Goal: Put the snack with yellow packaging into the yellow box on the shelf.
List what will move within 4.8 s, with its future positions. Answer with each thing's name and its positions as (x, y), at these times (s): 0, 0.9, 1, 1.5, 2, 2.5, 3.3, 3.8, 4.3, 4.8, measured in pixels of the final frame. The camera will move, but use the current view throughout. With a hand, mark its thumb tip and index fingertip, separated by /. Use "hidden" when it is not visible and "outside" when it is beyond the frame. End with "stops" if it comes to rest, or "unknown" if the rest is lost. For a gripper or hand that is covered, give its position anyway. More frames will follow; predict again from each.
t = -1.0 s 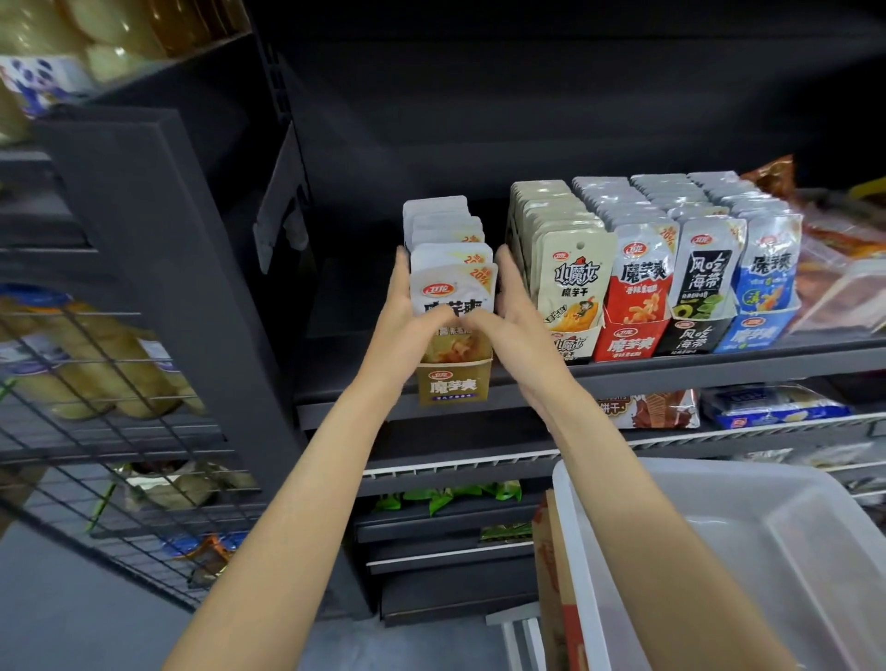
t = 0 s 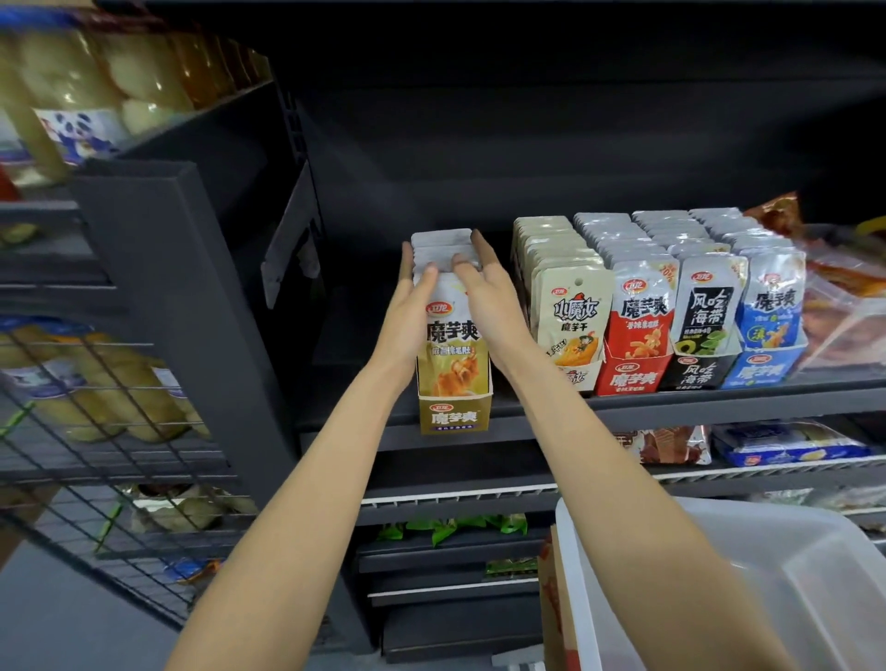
left hand: (433, 273)/(410, 245) (428, 269)/(434, 240) (429, 252)/(439, 231) (435, 249)/(430, 222) (427, 264)/(434, 262) (451, 299)/(412, 257) (430, 248)/(425, 235) (433, 256)/(408, 234) (428, 300)/(401, 264) (470, 374)/(431, 284)
right hand: (454, 264)/(471, 234) (463, 258)/(456, 228) (455, 245)/(445, 225) (452, 240)/(459, 213) (455, 264)/(495, 234) (446, 318)/(494, 258) (437, 269)/(455, 234) (446, 271)/(464, 229) (463, 298)/(501, 254) (450, 347)/(473, 289)

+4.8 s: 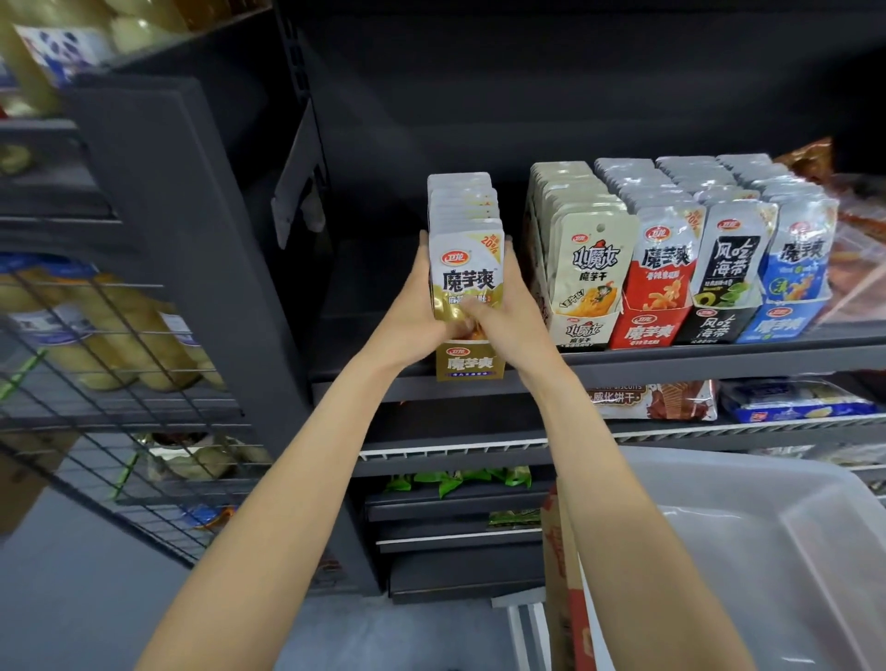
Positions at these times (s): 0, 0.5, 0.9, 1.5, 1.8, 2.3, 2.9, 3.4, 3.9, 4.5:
stack of yellow snack packets: (465, 259) (466, 256) (464, 255) (465, 255) (465, 255) (469, 252) (477, 239) (496, 238) stops
yellow cardboard display box: (469, 360) (468, 357) (468, 357) (468, 357) (468, 357) (475, 350) (477, 341) (496, 341) stops
left hand: (485, 324)/(445, 231) (481, 313)/(423, 222) (435, 218)/(436, 217) (434, 204)/(449, 208) (439, 215)/(421, 206) (453, 225)/(432, 197) (464, 254)/(447, 213) (495, 247)/(468, 207) (491, 234)/(469, 208) (483, 226)/(470, 210)
right hand: (464, 297)/(488, 238) (477, 271)/(507, 216) (494, 246)/(490, 215) (470, 246)/(508, 202) (471, 241)/(516, 199) (472, 225)/(500, 176) (478, 266)/(491, 208) (496, 275)/(504, 215) (496, 268)/(511, 207) (491, 252)/(510, 195)

